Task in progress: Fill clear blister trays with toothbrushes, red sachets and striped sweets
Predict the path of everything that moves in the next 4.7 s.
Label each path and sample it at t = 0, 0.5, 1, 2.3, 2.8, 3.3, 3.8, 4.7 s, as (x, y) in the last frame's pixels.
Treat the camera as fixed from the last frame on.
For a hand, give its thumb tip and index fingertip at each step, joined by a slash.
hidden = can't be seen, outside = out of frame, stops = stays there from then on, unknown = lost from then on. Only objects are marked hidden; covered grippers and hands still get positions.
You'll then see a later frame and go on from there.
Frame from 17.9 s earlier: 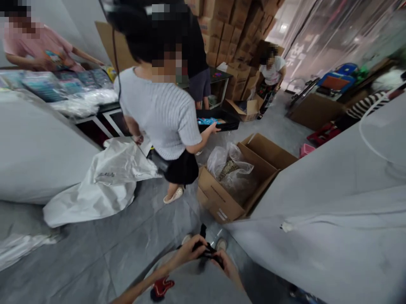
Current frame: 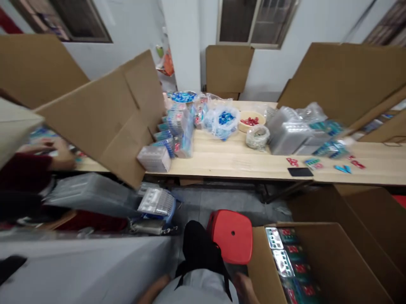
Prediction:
clear blister tray: hidden (233, 199) (245, 163) (238, 163) (230, 147) (231, 151) (229, 155) (232, 153)

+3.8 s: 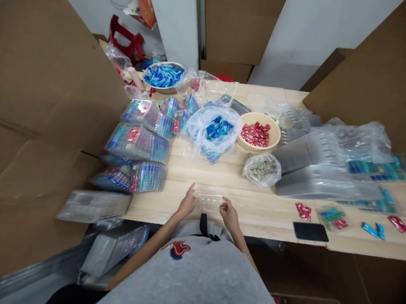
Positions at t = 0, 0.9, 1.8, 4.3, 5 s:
clear blister tray: (209, 201) (212, 202) (221, 214) (316, 260) (355, 256)
left hand: (195, 198)/(194, 184) (199, 201)/(201, 201) (205, 199)/(206, 200) (275, 203)/(274, 204) (216, 158)/(227, 159)
right hand: (221, 207)/(221, 198) (225, 197)/(224, 195) (248, 227)/(241, 225) (309, 265)/(304, 265) (315, 228)/(305, 220)

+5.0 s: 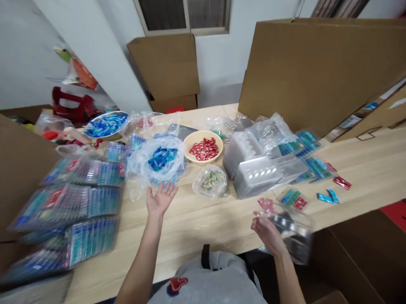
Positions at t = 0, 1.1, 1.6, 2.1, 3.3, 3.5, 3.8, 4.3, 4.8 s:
clear blister tray: (287, 232) (140, 248) (127, 249) (141, 230) (153, 232) (153, 232) (160, 229) (156, 233) hidden
clear blister tray: hidden hidden outside hidden (118, 236) (115, 249) (132, 241) (132, 241) hidden
left hand: (149, 187)/(162, 183) outside outside unknown
right hand: (257, 219)/(252, 213) (153, 241)/(165, 218) (138, 245)/(155, 223) (150, 229)/(158, 216) (170, 222)/(177, 219) (169, 221)/(176, 217) (170, 222)/(180, 215) (165, 233)/(163, 227) (156, 229)/(161, 222)

